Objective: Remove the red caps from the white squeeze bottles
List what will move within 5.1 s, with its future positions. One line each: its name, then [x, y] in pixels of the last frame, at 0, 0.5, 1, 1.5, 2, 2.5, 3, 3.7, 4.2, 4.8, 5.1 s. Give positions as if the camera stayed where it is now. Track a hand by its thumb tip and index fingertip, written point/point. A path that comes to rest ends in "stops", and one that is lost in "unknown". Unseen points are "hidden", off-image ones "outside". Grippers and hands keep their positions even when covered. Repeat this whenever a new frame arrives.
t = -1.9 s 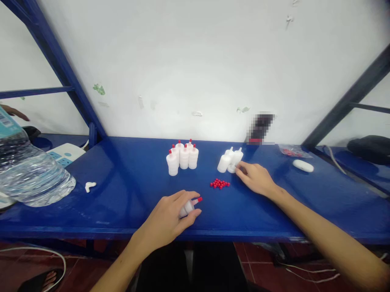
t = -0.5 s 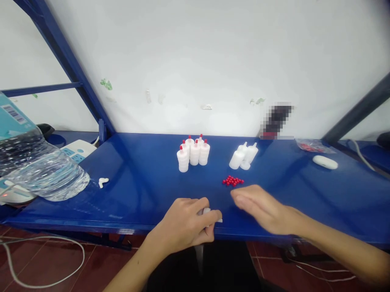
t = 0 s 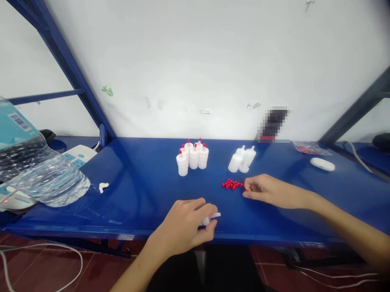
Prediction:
white nozzle top: [207, 219] [208, 218] [208, 215] [208, 216] [209, 213] [252, 156] [247, 156] [241, 159] [239, 156] [236, 157] [236, 157]
white nozzle top: hidden hidden hidden hidden [199, 216] [201, 211] [207, 208] [207, 209] [208, 209] [209, 207] [205, 211]
small red cap: hidden hidden hidden hidden hidden [202, 199] [215, 203] stops
left hand: [211, 221]/[214, 217] [212, 219]/[214, 215] [212, 217]/[217, 211] [214, 217]/[216, 211] [217, 223]/[211, 185] [199, 200]/[202, 213] [213, 207]/[214, 209] [215, 207]/[212, 215] [214, 206]/[211, 214] [213, 210]/[213, 203] [209, 211]/[211, 210]
right hand: [243, 194]/[256, 197] [246, 191]/[250, 195] [244, 187]/[249, 194] [238, 186]/[249, 198] [219, 204]/[222, 209] [252, 149]/[261, 160] [246, 151]/[254, 161] [238, 163]/[252, 165] [240, 161]/[253, 165] [219, 205]/[230, 204] [209, 208]/[217, 205]

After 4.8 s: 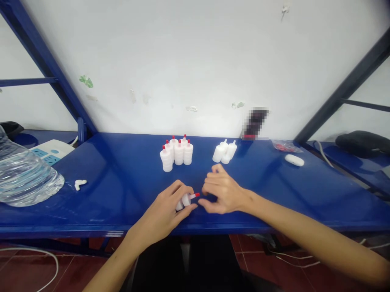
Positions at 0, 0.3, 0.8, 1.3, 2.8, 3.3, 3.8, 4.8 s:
white nozzle top: [186, 200] [183, 204] [185, 205] [187, 207] [222, 152] [228, 151] [231, 149] [231, 149]
white nozzle top: hidden hidden hidden hidden hidden [183, 196] [187, 200] [189, 206]
small red cap: [197, 195] [195, 195] [211, 184] [222, 176] hidden hidden hidden hidden
small red cap: hidden hidden hidden hidden [185, 194] [195, 191] [198, 197] [221, 176]
left hand: [193, 204]/[194, 198] [190, 205]/[192, 204] [190, 205]/[194, 204] [193, 207]/[196, 205] [185, 196]/[188, 188] [190, 198]/[194, 193] [193, 204]/[196, 198] [199, 214]/[200, 199]
right hand: [199, 199]/[210, 198] [188, 202]/[196, 199] [213, 168]/[218, 175] [222, 180]/[223, 179] [224, 155]/[226, 161] [232, 148]/[235, 153] [194, 202]/[198, 201] [226, 176]/[225, 179]

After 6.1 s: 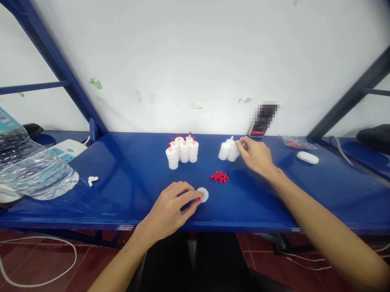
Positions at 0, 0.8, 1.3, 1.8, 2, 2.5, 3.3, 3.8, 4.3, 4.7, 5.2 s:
white nozzle top: [202, 195] [207, 195] [229, 172] [241, 138] [239, 140] [239, 143] stops
white nozzle top: [171, 152] [171, 152] [171, 152] [171, 152] [171, 152] [171, 152] [171, 152] [172, 155] [183, 167] [198, 178] [197, 177]
small red cap: [198, 200] [195, 194] hidden hidden hidden [211, 176] hidden hidden hidden hidden hidden
small red cap: [169, 144] [169, 144] [169, 144] [169, 144] [169, 144] [169, 144] [169, 144] [172, 147] [192, 164] [209, 177] [219, 173]
left hand: [197, 200]/[203, 197] [195, 196]/[199, 195] [193, 195]/[187, 209] [206, 178]/[199, 181] [207, 175]/[203, 174] [209, 176]/[208, 175] [164, 146]/[163, 152] [174, 152]/[173, 153] [193, 169]/[191, 167] [203, 183]/[202, 179] [202, 180]/[205, 175]
right hand: [237, 143]/[239, 148] [200, 202]/[202, 194] [224, 171]/[222, 172] [245, 134]/[244, 134] [241, 136]/[240, 136] [239, 139]/[239, 139] [240, 146]/[239, 148] [229, 154]/[229, 158] [219, 165]/[218, 168] [205, 183]/[207, 179] [217, 163]/[223, 171]

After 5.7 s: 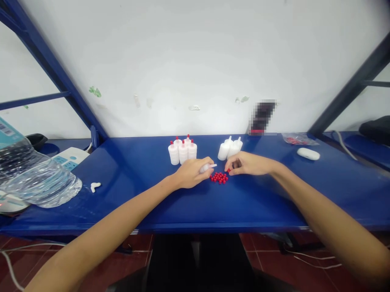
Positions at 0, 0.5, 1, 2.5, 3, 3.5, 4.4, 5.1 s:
white nozzle top: [206, 168] [206, 166] [206, 171] [239, 158] stops
white nozzle top: hidden hidden hidden [203, 165] [202, 168] [204, 170] [213, 173] [210, 173]
small red cap: hidden hidden hidden [209, 160] [211, 162] [212, 165] hidden [229, 175]
left hand: [212, 170]/[213, 168] [213, 168]/[213, 168] [213, 174]/[212, 170] [209, 167]/[209, 165] [209, 169]/[207, 170] stops
right hand: [228, 176]/[226, 174] [225, 177]/[223, 174] [229, 175]/[229, 177] [242, 158]/[244, 160] [237, 157]/[255, 159] [233, 158]/[251, 158] [221, 165]/[230, 176] [231, 176]/[235, 177]

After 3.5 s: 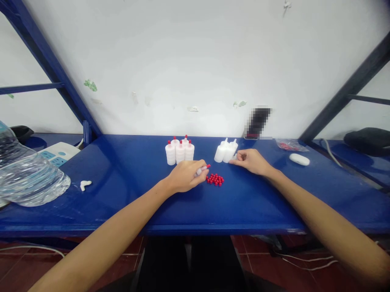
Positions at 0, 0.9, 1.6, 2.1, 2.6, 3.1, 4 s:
white nozzle top: [200, 171] [210, 174] [207, 175] [208, 175] [239, 153] [236, 158] [236, 158]
small red cap: [208, 166] hidden [224, 177] hidden hidden hidden hidden
small red cap: hidden hidden hidden hidden [196, 164] [209, 169] hidden
left hand: [206, 172]/[201, 175] [207, 174]/[206, 175] [206, 175]/[203, 174] [214, 179]/[209, 172] [194, 166]/[195, 173] [213, 179]/[209, 170] [214, 177]/[207, 178]
right hand: [229, 161]/[246, 161] [218, 167]/[226, 178] [227, 179]/[230, 180] [216, 174]/[218, 179] [244, 148]/[244, 153] [219, 173]/[218, 168] [213, 176]/[219, 183]

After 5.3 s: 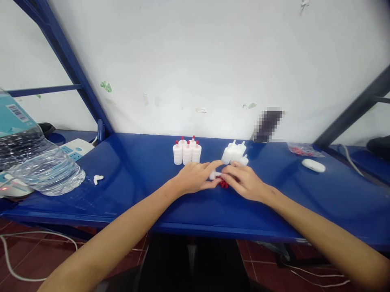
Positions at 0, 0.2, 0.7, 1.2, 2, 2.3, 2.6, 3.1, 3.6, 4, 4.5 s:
white nozzle top: [213, 174] [243, 156] [244, 159] stops
white nozzle top: hidden hidden hidden [212, 182] [204, 175] [204, 175] [205, 176] [231, 162] [253, 169] [256, 164] [249, 149]
small red cap: hidden hidden [213, 170] [220, 184] [231, 181] stops
left hand: [219, 180]/[220, 164] [210, 171]/[208, 173] [213, 173]/[210, 173] [219, 185]/[214, 181] [207, 176]/[207, 175] [206, 176]/[207, 176] [208, 176]/[209, 175] [218, 177]/[219, 160] [210, 171]/[211, 170] stops
right hand: [224, 177]/[224, 182] [251, 152]/[250, 157] [249, 152]/[250, 155] [217, 186]/[220, 187] [233, 175]/[244, 178] [238, 182]/[241, 183] [236, 181]/[235, 182] [241, 162]/[247, 172] [250, 157]/[255, 161] [254, 163]/[256, 163] [249, 147]/[249, 148]

